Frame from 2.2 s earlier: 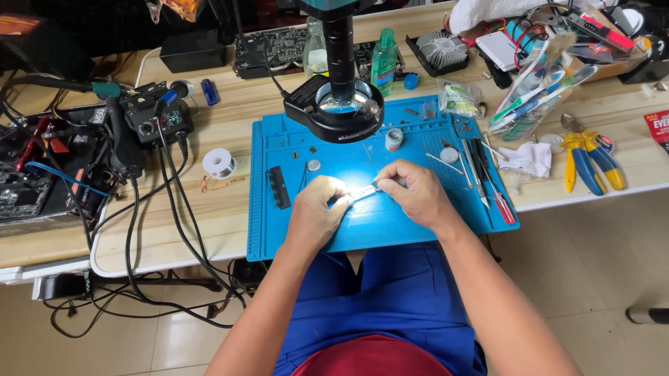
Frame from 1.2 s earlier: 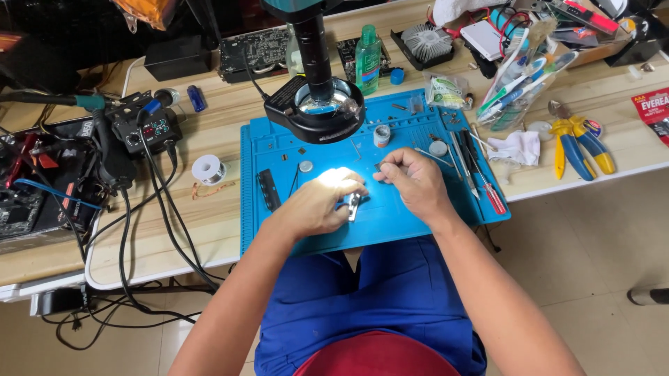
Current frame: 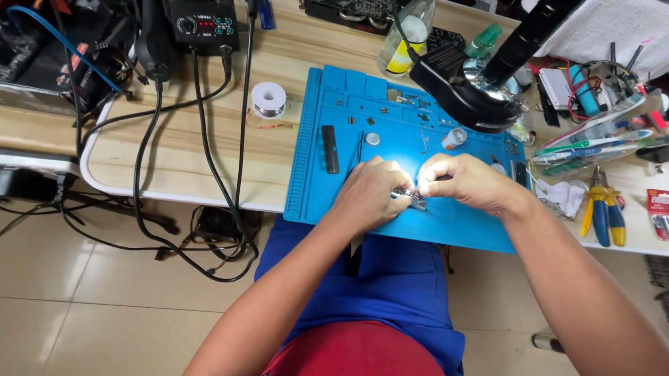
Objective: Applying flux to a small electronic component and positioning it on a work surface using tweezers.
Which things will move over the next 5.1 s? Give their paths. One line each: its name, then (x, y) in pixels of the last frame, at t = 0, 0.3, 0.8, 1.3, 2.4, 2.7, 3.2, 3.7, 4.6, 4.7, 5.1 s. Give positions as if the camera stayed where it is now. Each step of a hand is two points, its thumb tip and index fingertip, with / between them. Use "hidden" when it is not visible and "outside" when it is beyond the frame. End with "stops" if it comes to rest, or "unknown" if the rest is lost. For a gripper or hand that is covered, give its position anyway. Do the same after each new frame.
left hand: (409, 199)/(404, 196) (407, 198)/(403, 196) (406, 199)/(404, 196) (407, 199)/(403, 195) (411, 202)/(411, 191) (411, 202)/(411, 191) (412, 201)/(411, 193) (412, 200)/(411, 192) (412, 200)/(412, 191) (412, 201)/(411, 190) (409, 197)/(415, 179)
right hand: (417, 196)/(426, 192) (410, 197)/(419, 194) (411, 200)/(423, 197) (414, 201)/(422, 197) (426, 207)/(431, 205) (426, 206)/(428, 208) (426, 203)/(429, 207) (425, 203)/(427, 208) (421, 200)/(424, 203) stops

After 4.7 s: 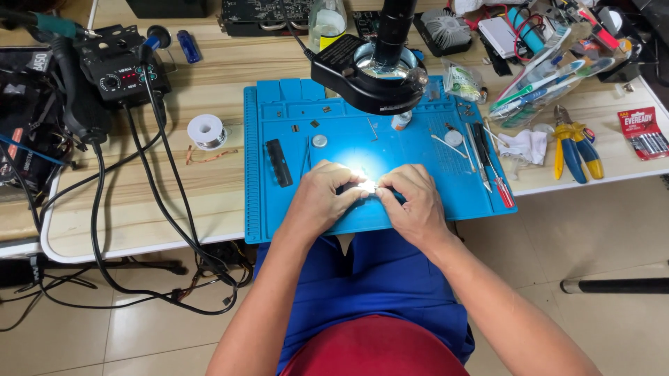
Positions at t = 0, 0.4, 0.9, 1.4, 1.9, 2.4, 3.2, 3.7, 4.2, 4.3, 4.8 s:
small narrow circuit board: (367, 188) (364, 185) (362, 184) (360, 182) (360, 181) (361, 182) (357, 184) (353, 180) (360, 179) stops
left hand: (365, 193)/(361, 182) (360, 190)/(362, 170) (366, 190)/(364, 177) (360, 188)/(353, 182) (360, 187)/(361, 190) (362, 187)/(365, 187) (365, 193)/(357, 161) (359, 191)/(349, 177) (361, 181)/(359, 186) stops
right hand: (377, 188)/(380, 191) (379, 183)/(385, 188) (379, 185)/(385, 188) (379, 176)/(392, 185) (380, 174)/(392, 183) (381, 175)/(394, 184) (380, 178)/(391, 185) stops

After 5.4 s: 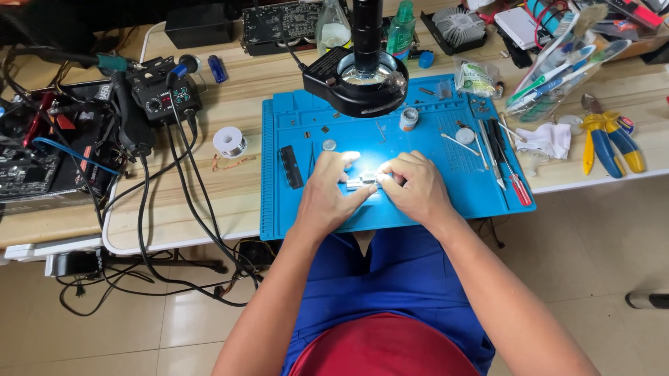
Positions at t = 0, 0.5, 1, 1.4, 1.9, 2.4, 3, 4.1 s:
left hand: (372, 190)/(357, 158) (371, 192)/(362, 177) (365, 190)/(360, 181) (365, 188)/(360, 179) (353, 178)/(354, 162) (376, 130)/(364, 136) (401, 171)/(393, 184) (378, 205)/(366, 183)
right hand: (383, 177)/(388, 182) (385, 181)/(385, 185) (383, 179)/(384, 182) (390, 177)/(386, 177) (436, 295)/(429, 293) (420, 287)/(415, 285) (436, 282)/(425, 277) (448, 218)/(443, 214)

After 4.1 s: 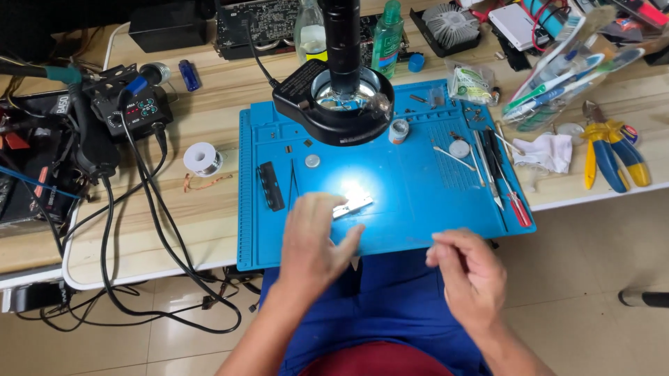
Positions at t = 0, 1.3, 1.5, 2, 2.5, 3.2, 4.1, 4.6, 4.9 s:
left hand: (364, 231)/(350, 207) (353, 207)/(344, 201) (353, 207)/(344, 201) (352, 206)/(342, 206) (350, 214)/(341, 200) (340, 213)/(343, 199) (351, 211)/(351, 204) stops
right hand: (440, 245)/(435, 241) (356, 201)/(358, 199) (355, 200)/(356, 199) (355, 198)/(356, 199) (354, 198)/(355, 199) (358, 205)/(360, 207) (360, 202)/(365, 213) stops

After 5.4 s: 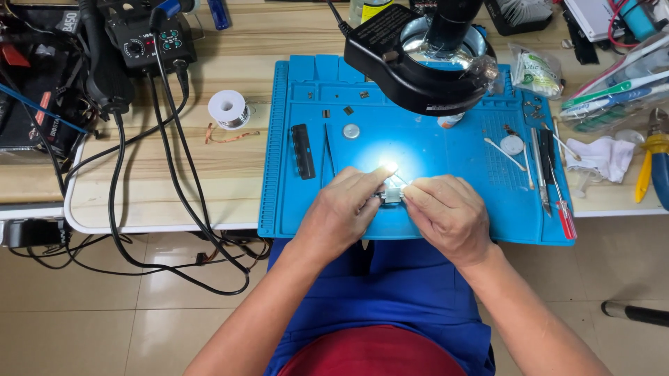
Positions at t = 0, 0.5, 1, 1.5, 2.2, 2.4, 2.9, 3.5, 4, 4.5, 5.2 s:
small narrow circuit board: (390, 195) (390, 193) (386, 186) (386, 186) (386, 186) (386, 186) (386, 186) (386, 186) (389, 180) (392, 178) (385, 179)
thin metal pin tool: (401, 179) (401, 178) (413, 173) hidden hidden hidden (425, 171) (432, 166) hidden hidden hidden
left hand: (377, 198)/(389, 174) (379, 198)/(390, 175) (354, 172)/(373, 142) (362, 79)/(357, 55) (330, 79)/(338, 64) (327, 75)/(329, 59) (392, 187)/(395, 166) (400, 195)/(394, 161) (391, 187)/(396, 171) (386, 186)/(392, 176) (382, 183)/(388, 179)
right hand: (403, 193)/(404, 194) (404, 191)/(404, 192) (416, 184)/(412, 189) (496, 84)/(495, 73) (480, 55)/(491, 66) (484, 57)/(491, 54) (446, 173)/(437, 166) (447, 161)/(442, 162) (427, 163)/(429, 178) (421, 162)/(432, 178) (411, 169)/(427, 184)

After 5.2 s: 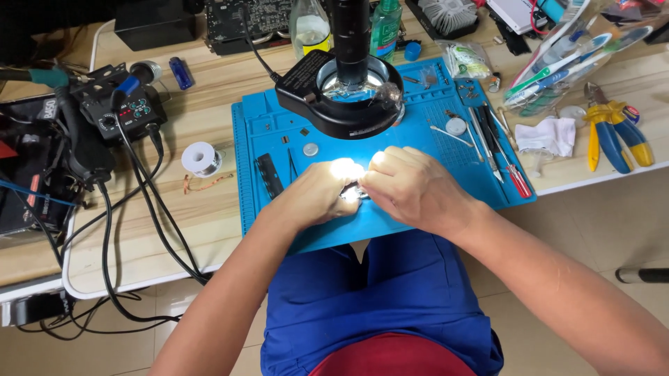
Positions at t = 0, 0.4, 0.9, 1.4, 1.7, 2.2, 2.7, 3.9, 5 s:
left hand: (350, 197)/(355, 192) (354, 196)/(357, 190) (356, 195)/(357, 192) (355, 195)/(354, 193) (353, 195)/(351, 194) (351, 198)/(348, 193) (348, 203)/(351, 196) (347, 208)/(350, 195) (343, 210)/(353, 196)
right hand: (364, 180)/(381, 192) (366, 180)/(387, 192) (367, 179)/(391, 192) (367, 177)/(379, 184) (371, 174)/(374, 187) (359, 171)/(384, 181) (364, 194)/(366, 184) (355, 200)/(363, 194) (365, 178)/(360, 176)

